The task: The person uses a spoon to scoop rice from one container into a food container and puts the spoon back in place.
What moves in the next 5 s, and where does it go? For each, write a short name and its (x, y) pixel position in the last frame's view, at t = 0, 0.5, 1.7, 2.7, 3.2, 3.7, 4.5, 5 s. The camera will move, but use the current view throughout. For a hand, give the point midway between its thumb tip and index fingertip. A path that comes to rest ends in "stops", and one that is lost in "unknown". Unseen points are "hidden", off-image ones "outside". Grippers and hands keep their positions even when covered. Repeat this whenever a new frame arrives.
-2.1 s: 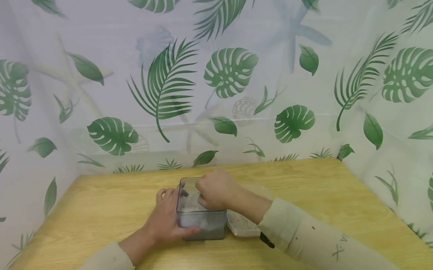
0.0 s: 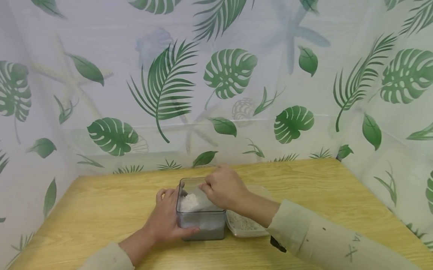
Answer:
translucent white plastic scoop: (195, 200) (197, 199) (202, 192) (229, 184) (248, 179) (251, 189) (263, 190) (275, 188)
right hand: (214, 185) (218, 185) (228, 181) (254, 176) (270, 174) (270, 181) (281, 181) (292, 179)

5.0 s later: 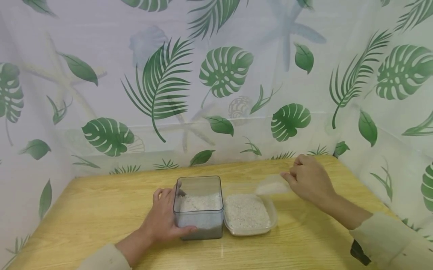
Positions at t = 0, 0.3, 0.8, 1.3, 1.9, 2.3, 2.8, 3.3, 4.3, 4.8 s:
translucent white plastic scoop: (273, 186) (270, 186) (258, 183) (221, 169) (197, 196) (192, 201) (194, 202) (192, 202) (194, 200) (196, 197)
right hand: (289, 177) (286, 177) (273, 168) (241, 156) (210, 178) (212, 187) (213, 189) (210, 191) (214, 186) (218, 184)

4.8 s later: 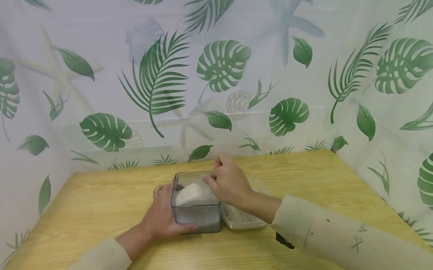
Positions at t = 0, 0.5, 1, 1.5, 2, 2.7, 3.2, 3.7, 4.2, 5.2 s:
translucent white plastic scoop: (194, 192) (198, 187) (206, 181) (223, 173) (249, 177) (264, 204) (270, 202) (276, 192) (266, 191) (259, 179)
right hand: (216, 179) (220, 177) (232, 171) (249, 166) (273, 169) (280, 190) (287, 188) (292, 181) (282, 181) (270, 164)

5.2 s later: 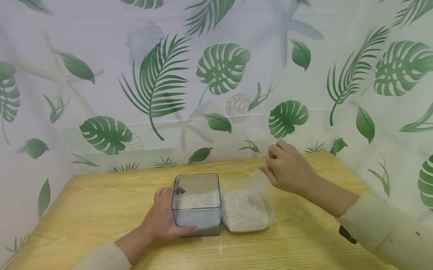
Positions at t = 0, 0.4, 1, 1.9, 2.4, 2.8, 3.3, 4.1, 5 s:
translucent white plastic scoop: (259, 181) (228, 167) (192, 198) (191, 199) (191, 200) (191, 199) (193, 197) (194, 195) (203, 182)
right hand: (270, 166) (247, 155) (204, 181) unknown

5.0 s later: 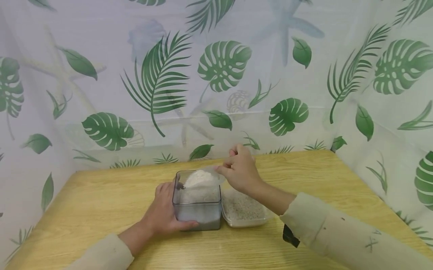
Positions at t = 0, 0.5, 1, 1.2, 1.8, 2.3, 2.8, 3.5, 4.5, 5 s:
translucent white plastic scoop: (204, 178) (223, 175) (242, 169) (253, 173) (253, 193) (247, 194) (256, 202) (249, 187) (202, 191) (197, 196)
right hand: (228, 170) (244, 168) (264, 165) (272, 167) (273, 181) (265, 182) (264, 183) (257, 168) (225, 177) (217, 182)

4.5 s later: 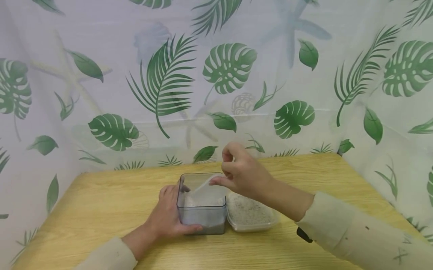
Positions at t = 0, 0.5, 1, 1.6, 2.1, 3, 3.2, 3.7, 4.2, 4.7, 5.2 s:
translucent white plastic scoop: (205, 192) (201, 197) (203, 197) (204, 196) (201, 198) (200, 200) (199, 200) (199, 201) stops
right hand: (229, 178) (221, 183) (223, 184) (226, 180) (213, 173) (219, 185) (219, 185) (218, 186) (216, 191) stops

